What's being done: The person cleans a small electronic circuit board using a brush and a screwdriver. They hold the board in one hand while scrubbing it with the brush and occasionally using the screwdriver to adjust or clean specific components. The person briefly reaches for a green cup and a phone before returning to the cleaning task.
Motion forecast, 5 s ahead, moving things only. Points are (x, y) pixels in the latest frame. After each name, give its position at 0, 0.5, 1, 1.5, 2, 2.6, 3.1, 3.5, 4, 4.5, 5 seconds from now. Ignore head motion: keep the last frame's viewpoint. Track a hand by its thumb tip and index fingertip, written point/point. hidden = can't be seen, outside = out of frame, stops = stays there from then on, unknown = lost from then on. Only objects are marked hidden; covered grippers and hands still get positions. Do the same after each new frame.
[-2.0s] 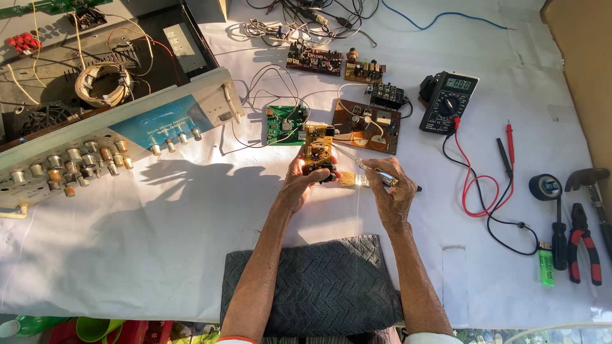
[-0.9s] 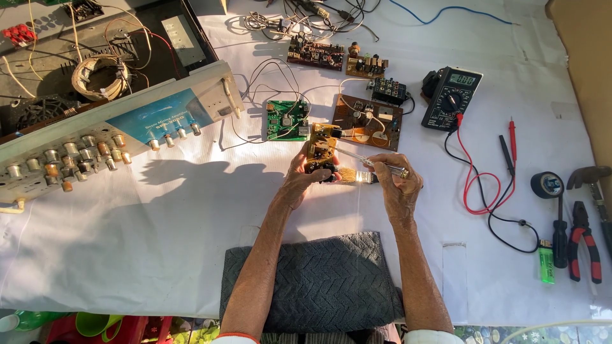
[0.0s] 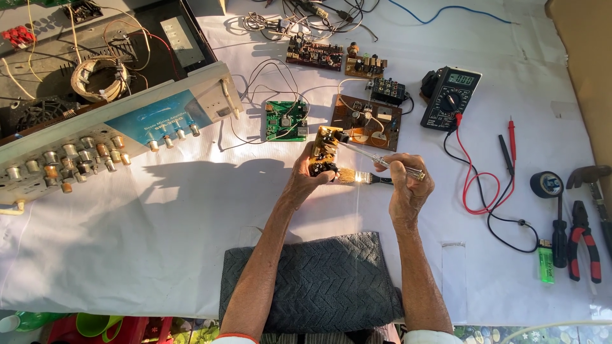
clear-handled tester screwdriver: (384, 162) (384, 162) (388, 157) (386, 156) (398, 152) (391, 158) (394, 157) (387, 154) (379, 155) (381, 160) (381, 165)
left hand: (333, 173)/(325, 145) (336, 174)/(329, 146) (337, 178)/(327, 147) (336, 175)/(326, 143) (328, 162)/(310, 139) (316, 154)/(304, 136) (312, 152)/(302, 134) (315, 158)/(299, 136) (317, 156)/(300, 129) stops
right hand: (395, 160)/(386, 160) (387, 162)/(382, 161) (397, 158)/(389, 157) (396, 156)/(387, 154) (419, 155)/(406, 152) (393, 152)/(384, 150) (392, 150)/(385, 147) (384, 157)/(385, 148) (385, 155)/(378, 149) (385, 156)/(379, 153) (374, 160)/(370, 158)

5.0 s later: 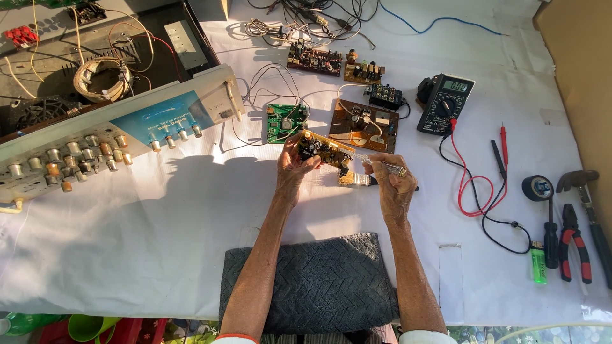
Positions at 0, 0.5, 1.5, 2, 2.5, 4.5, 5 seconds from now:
small yellow circuit board: (325, 152) (327, 155) (323, 173) (326, 170) (341, 175) (332, 171) (332, 166)
clear-handled tester screwdriver: (381, 165) (361, 154) (348, 169) (353, 168) (367, 173) (357, 168) (354, 161)
green plastic cup: (84, 327) (84, 327) (84, 327) (81, 341) (108, 313) outside outside
left hand: (320, 155)/(303, 130) (318, 157)/(308, 135) (229, 320)/(239, 306) outside/(112, 341) outside outside outside
right hand: (374, 161)/(369, 159) (358, 165)/(356, 159) (343, 168)/(344, 169) (344, 164)/(347, 166) (359, 172)/(362, 172) (350, 167)/(353, 166) (355, 160)/(355, 158)

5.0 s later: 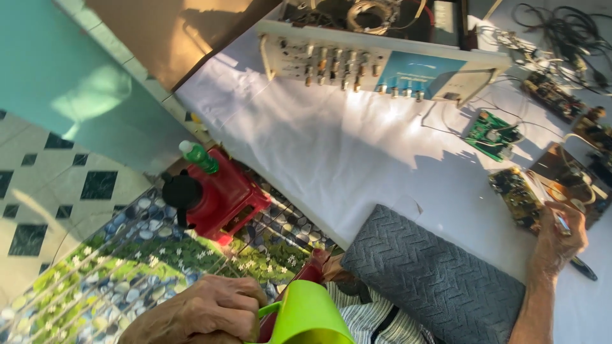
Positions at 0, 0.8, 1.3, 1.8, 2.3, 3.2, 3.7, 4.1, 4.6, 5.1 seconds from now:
small yellow circuit board: (517, 199) (525, 199) (523, 199) (524, 203) (527, 205) (528, 212) (524, 204) stops
clear-handled tester screwdriver: (550, 208) (560, 211) (558, 210) (558, 215) (559, 218) (562, 224) (559, 218) stops
green plastic cup: (308, 317) hidden hidden (353, 309) (260, 223) (228, 182) stops

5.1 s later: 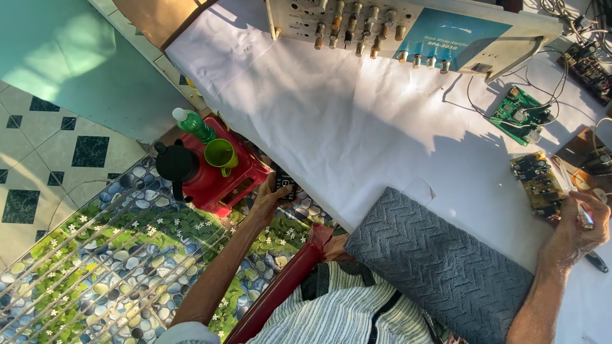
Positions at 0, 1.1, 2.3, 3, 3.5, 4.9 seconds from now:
small yellow circuit board: (538, 183) (538, 183) (539, 184) (544, 187) (537, 184) (559, 191)
clear-handled tester screwdriver: (576, 201) (575, 201) (576, 200) (583, 207) (573, 200) (602, 205)
black keypad phone: (285, 185) (276, 186) (274, 169) hidden hidden hidden
left hand: (291, 188)/(288, 173) (282, 196)/(277, 180) (285, 173)/(275, 154) (277, 162)/(270, 152) (295, 181)/(296, 173) (558, 154)/(558, 162)
right hand: (570, 195)/(572, 196) (569, 194)/(569, 194) (571, 195)/(573, 196) (568, 196)/(572, 195) (557, 195)/(561, 194) (590, 198)/(596, 200)

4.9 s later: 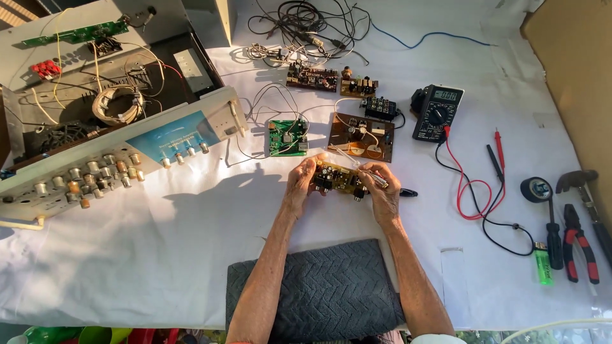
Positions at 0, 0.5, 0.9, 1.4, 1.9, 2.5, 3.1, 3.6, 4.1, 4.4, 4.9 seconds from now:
small yellow circuit board: (338, 179) (334, 170) (320, 153) (328, 160) (327, 167) (325, 167) (329, 167) (331, 172) (325, 167) stops
clear-handled tester screwdriver: (365, 169) (379, 153) (378, 172) (373, 171) (373, 173) (373, 173) (374, 172) (379, 173) (388, 168) stops
left hand: (312, 159)/(326, 158) (312, 156)/(326, 151) (291, 154)/(308, 144) (314, 162)/(320, 153) (318, 163)/(323, 149) (310, 158)/(320, 150) (316, 160)/(324, 148) (318, 163)/(327, 153) (311, 158)/(322, 149) (308, 160)/(320, 149) (315, 161)/(324, 150)
right hand: (356, 171)/(361, 168) (390, 163)/(389, 152) (387, 168)/(374, 167) (374, 169)/(365, 168) (374, 170)/(365, 169) (379, 173)/(368, 170) (380, 173)/(369, 170) (382, 172)/(371, 170) (400, 169)/(385, 167) (396, 169)/(382, 168) (393, 167)/(380, 166)

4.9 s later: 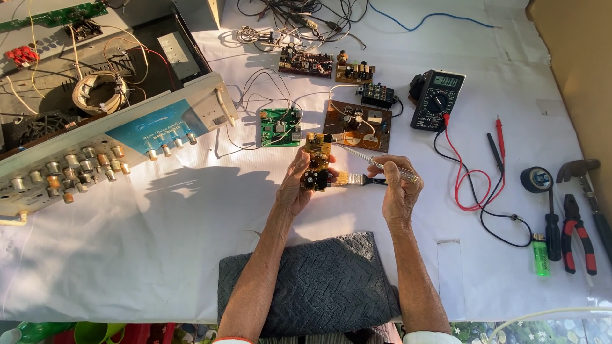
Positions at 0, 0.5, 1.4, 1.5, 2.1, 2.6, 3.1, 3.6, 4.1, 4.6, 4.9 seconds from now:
clear-handled tester screwdriver: (381, 165) (374, 165) (372, 171) (371, 172) (364, 176) (368, 179) (360, 182) (355, 182) (347, 184) (352, 180) (351, 180)
left hand: (308, 154)/(317, 143) (313, 155)/(319, 143) (300, 151)/(317, 147) (302, 149)/(320, 145) (301, 151)/(309, 147) (305, 147)/(308, 140) (298, 150)/(302, 142) (301, 150)/(315, 140) stops
right hand: (388, 161)/(374, 160) (378, 162)/(366, 162) (374, 165)/(363, 169) (374, 166)/(362, 169) (363, 171)/(355, 176) (374, 170)/(361, 177) (362, 175)/(353, 181) (355, 177)/(346, 181) (340, 182)/(336, 183) (351, 176)/(343, 178) (346, 178)/(340, 179)

